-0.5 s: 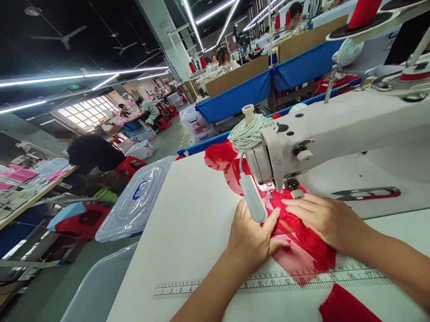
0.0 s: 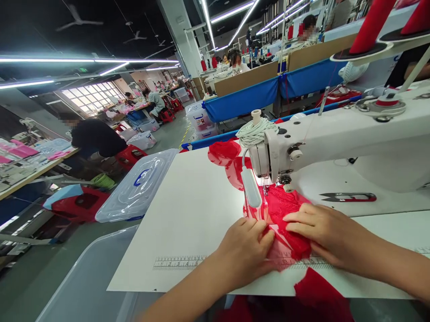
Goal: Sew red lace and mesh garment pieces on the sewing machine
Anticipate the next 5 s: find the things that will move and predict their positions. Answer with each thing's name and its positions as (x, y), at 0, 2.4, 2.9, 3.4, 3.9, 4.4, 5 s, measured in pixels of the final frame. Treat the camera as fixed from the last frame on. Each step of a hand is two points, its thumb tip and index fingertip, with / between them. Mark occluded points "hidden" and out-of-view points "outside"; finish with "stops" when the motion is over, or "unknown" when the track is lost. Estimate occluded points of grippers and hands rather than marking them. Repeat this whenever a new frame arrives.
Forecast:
red lace and mesh garment: (282, 224) (282, 209) (282, 220) stops
left hand: (277, 252)/(269, 234) (270, 210)/(268, 215) (269, 215)/(268, 220) (285, 250)/(272, 214) (287, 248)/(275, 213) (288, 244)/(274, 210) (284, 236)/(271, 204)
right hand: (313, 234)/(287, 232) (295, 209)/(289, 209) (300, 216)/(284, 222) (300, 220)/(279, 214) (298, 216)/(287, 219) (298, 211)/(283, 212) (297, 206)/(281, 206)

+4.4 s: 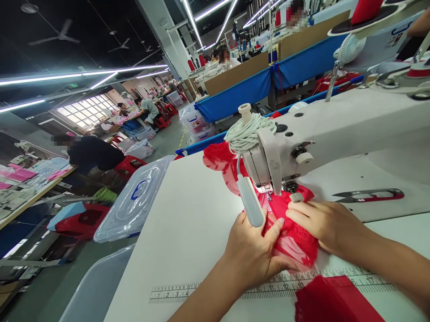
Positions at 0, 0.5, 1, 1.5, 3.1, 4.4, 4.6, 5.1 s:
red lace and mesh garment: (292, 233) (291, 230) (292, 233) (292, 232) (296, 238) (298, 241) (297, 240) (297, 237)
left hand: (306, 274)/(282, 221) (299, 258)/(278, 214) (306, 269)/(280, 220) (300, 258)/(278, 215) (280, 221)/(277, 227) (285, 230)/(270, 226) (286, 223)/(274, 224) (280, 217)/(274, 219)

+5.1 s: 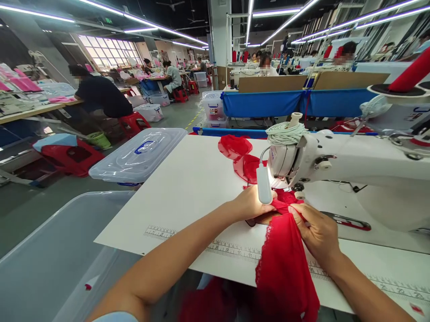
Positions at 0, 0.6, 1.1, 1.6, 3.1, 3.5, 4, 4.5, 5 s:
red lace and mesh garment: (285, 224) (284, 227) (280, 218) (279, 220) (278, 219) (278, 220) (277, 218) stops
left hand: (275, 208)/(270, 207) (277, 219)/(271, 211) (258, 212)/(261, 221) (285, 237)/(273, 217) (281, 230)/(274, 207) (287, 245)/(274, 211) (285, 240)/(271, 209) (290, 244)/(273, 210) (287, 246)/(273, 210)
right hand: (294, 210)/(287, 211) (294, 212)/(287, 213) (297, 226)/(280, 221) (303, 232)/(281, 219) (303, 225)/(280, 212) (302, 226)/(288, 226) (302, 223)/(284, 220) unknown

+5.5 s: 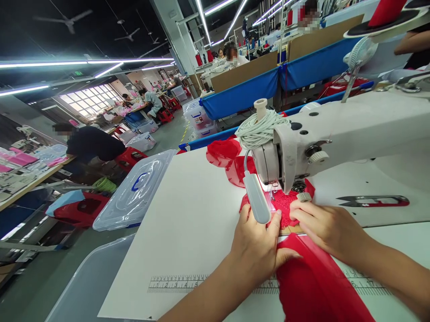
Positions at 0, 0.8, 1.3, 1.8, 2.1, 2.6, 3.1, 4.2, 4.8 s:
red lace and mesh garment: (292, 237) (292, 239) (293, 239) (293, 236) (293, 238) (294, 238) (294, 239) (293, 241) (286, 243)
left hand: (305, 256)/(278, 212) (315, 273)/(280, 217) (315, 265)/(278, 213) (314, 264)/(278, 208) (327, 276)/(284, 217) (318, 264)/(279, 216) (309, 251)/(277, 212) (291, 237)/(275, 209) (265, 215)/(257, 200)
right hand: (304, 214)/(295, 223) (307, 226)/(287, 225) (302, 222)/(284, 218) (304, 222)/(282, 214) (307, 226)/(282, 218) (304, 219)/(280, 213) (304, 216)/(282, 211) (304, 213)/(283, 212) (307, 217)/(286, 218)

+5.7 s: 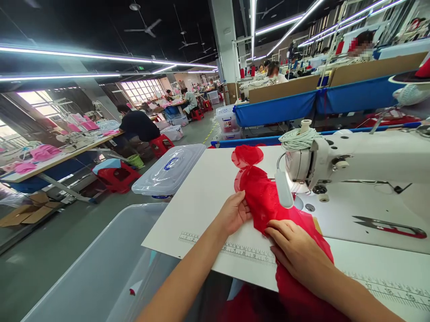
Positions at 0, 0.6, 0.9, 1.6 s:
left hand: (249, 188)/(250, 197) (246, 193)/(250, 192) (243, 193)/(246, 193) (264, 184)/(265, 189)
right hand: (275, 241)/(265, 234) (276, 240)/(264, 233) (276, 239)/(263, 232) (282, 234)/(269, 232)

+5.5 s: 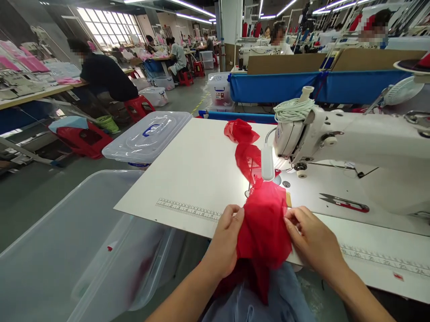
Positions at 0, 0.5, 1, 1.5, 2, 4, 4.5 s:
red lace and mesh garment: (265, 225) (270, 222) (282, 222) (272, 220) (283, 222) (280, 220) (282, 226)
left hand: (248, 207)/(246, 218) (272, 209)/(274, 210) (269, 213)/(265, 211) (270, 198)/(280, 202) (268, 229)/(266, 205) (276, 207)/(287, 229) (268, 212)/(256, 218)
right hand: (285, 217)/(291, 223) (288, 215)/(282, 221) unknown

